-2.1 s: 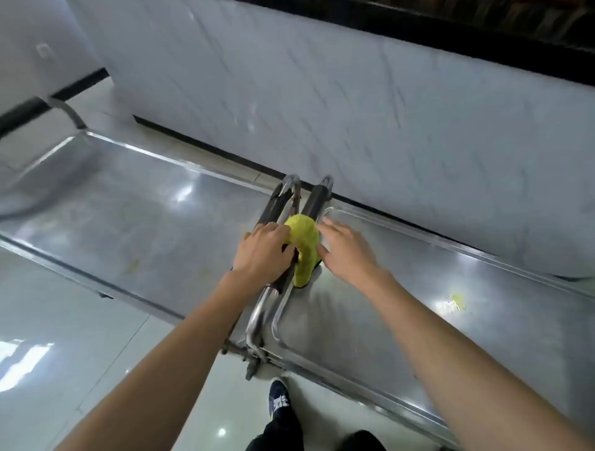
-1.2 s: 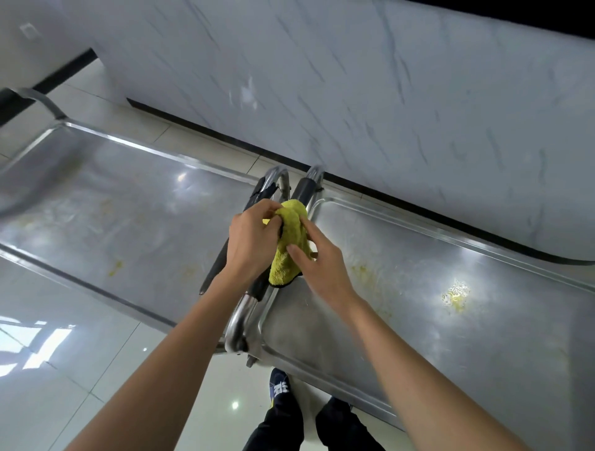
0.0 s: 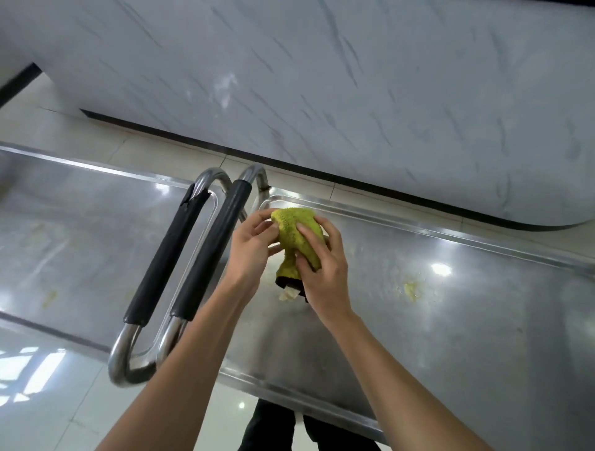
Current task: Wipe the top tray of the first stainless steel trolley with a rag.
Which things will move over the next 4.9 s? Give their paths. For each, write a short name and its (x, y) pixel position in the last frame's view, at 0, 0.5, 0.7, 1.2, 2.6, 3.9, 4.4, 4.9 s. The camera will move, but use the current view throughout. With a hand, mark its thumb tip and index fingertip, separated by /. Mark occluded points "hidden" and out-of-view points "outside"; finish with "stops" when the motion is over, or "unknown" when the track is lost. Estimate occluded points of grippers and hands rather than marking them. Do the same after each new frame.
yellow rag with black trim: (297, 244) (280, 213) (271, 212) (277, 212) (454, 259) (285, 218) (336, 241) (413, 269)
left hand: (275, 224)/(285, 215) (259, 252)/(260, 236) (257, 245)/(253, 227) (266, 264)/(262, 252) (352, 267)/(342, 262) (274, 275)/(278, 260) (286, 275)/(282, 266) (377, 293)/(372, 285)
right hand: (301, 252)/(300, 224) (280, 214)/(287, 197) (277, 219)/(283, 204) (274, 227)/(271, 211) (447, 274)/(449, 255) (283, 233)/(275, 218) (333, 260)/(330, 244) (411, 290)/(403, 269)

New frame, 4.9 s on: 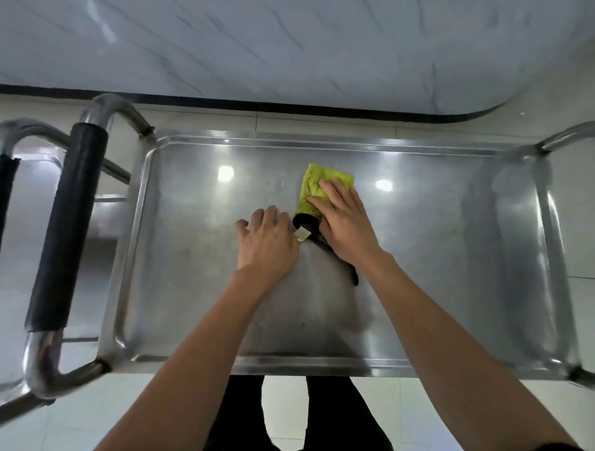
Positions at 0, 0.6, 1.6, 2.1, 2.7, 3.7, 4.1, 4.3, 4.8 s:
yellow rag with black trim: (323, 195) (351, 204) (159, 215) (218, 227) (357, 239) (218, 256) (155, 267) (129, 268) (162, 277)
left hand: (286, 234)/(282, 225) (283, 236)/(282, 223) (148, 276)/(138, 254) (163, 269)/(138, 247) (292, 265)/(280, 253) (154, 306)/(151, 291) (125, 325)/(111, 293) (117, 331)/(107, 292) (129, 329)/(105, 288)
right hand: (324, 220)/(313, 199) (349, 228)/(339, 209) (165, 236)/(147, 211) (225, 249)/(213, 226) (360, 261)/(352, 234) (219, 283)/(208, 258) (162, 294)/(148, 272) (132, 293)/(118, 272) (169, 304)/(155, 280)

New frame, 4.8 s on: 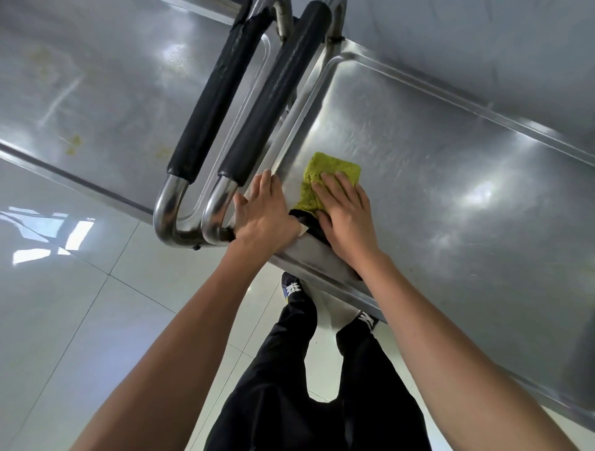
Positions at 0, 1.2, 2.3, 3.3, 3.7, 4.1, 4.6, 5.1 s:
yellow rag with black trim: (327, 186) (516, 279) (400, 235) (278, 190) (315, 231) (391, 262) (482, 303) (510, 298)
left hand: (286, 218)/(275, 174) (433, 244)/(418, 230) (307, 262)/(303, 256) (258, 289)/(260, 255) (264, 295)/(259, 257) (325, 279)/(319, 254) (447, 283)/(438, 274) (466, 295)/(467, 284)
right hand: (322, 213)/(319, 186) (509, 305)/(507, 274) (386, 259)/(390, 230) (270, 216)/(271, 189) (307, 259)/(305, 232) (380, 291)/(383, 261) (468, 328)/(474, 296) (498, 323)/(504, 289)

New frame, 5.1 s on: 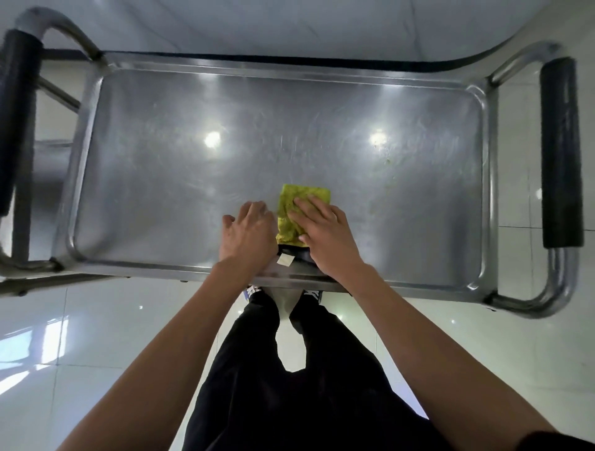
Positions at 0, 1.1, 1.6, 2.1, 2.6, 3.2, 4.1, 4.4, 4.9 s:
yellow rag with black trim: (303, 217) (319, 97) (348, 101) (458, 109) (415, 119) (335, 128) (467, 156) (440, 167) (339, 170)
left hand: (263, 231)/(268, 221) (278, 136)/(283, 128) (312, 122)/(304, 118) (347, 148)/(340, 127) (332, 142)/(331, 126) (295, 163)/(303, 142) (355, 188)/(357, 167) (343, 181)/(348, 164) (295, 196)/(305, 169)
right hand: (306, 241)/(293, 212) (322, 113)/(312, 83) (346, 112)/(343, 89) (453, 133)/(454, 96) (406, 135)/(405, 111) (329, 145)/(327, 122) (461, 177)/(462, 145) (431, 188)/(430, 159) (335, 188)/(329, 161)

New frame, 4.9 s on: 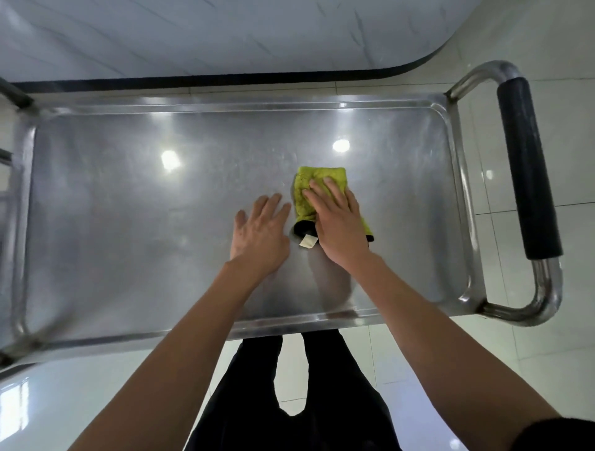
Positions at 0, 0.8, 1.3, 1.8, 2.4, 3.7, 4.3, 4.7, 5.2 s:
yellow rag with black trim: (322, 200) (421, 214) (430, 233) (323, 242) (335, 258) (335, 290) (342, 309) (409, 305) (435, 318)
left hand: (280, 233)/(285, 203) (344, 246)/(338, 224) (340, 252)/(338, 225) (274, 292)/(276, 270) (281, 291)/(274, 269) (262, 322)/(269, 310) (264, 332)/(271, 300) (276, 330)/(274, 309) (324, 362)/(320, 338)
right hand: (320, 219)/(309, 192) (421, 233)/(414, 205) (425, 253)/(421, 223) (316, 262)/(310, 234) (335, 282)/(325, 253) (319, 312)/(320, 277) (328, 333)/(341, 305) (402, 331)/(405, 303) (433, 342)/(429, 316)

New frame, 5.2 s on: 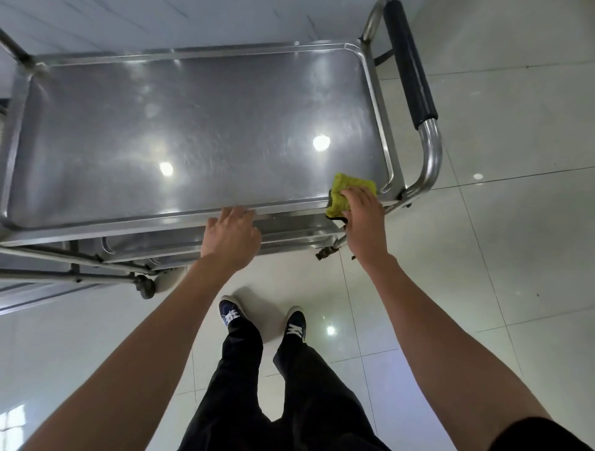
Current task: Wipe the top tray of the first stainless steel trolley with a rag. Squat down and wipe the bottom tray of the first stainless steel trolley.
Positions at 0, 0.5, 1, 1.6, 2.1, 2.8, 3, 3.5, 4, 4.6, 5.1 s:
yellow rag with black trim: (350, 195) (257, 238) (177, 287) (190, 246) (187, 221) (187, 227) (188, 226) (183, 226) (126, 235) (135, 236) (213, 223)
left hand: (251, 229)/(251, 217) (196, 268)/(198, 252) (114, 315)/(115, 299) (146, 273)/(145, 258) (146, 250)/(147, 245) (150, 251)/(138, 249) (150, 252)/(137, 254) (130, 260)/(129, 258) (125, 273)/(125, 263) (125, 276)/(121, 262) (177, 249)/(177, 242)
right hand: (352, 219)/(345, 194) (266, 254)/(254, 234) (184, 295)/(179, 277) (202, 253)/(190, 240) (196, 227)/(185, 215) (182, 231)/(179, 221) (182, 232)/(179, 220) (182, 233)/(179, 219) (125, 242)/(119, 230) (136, 242)/(128, 234) (212, 229)/(208, 216)

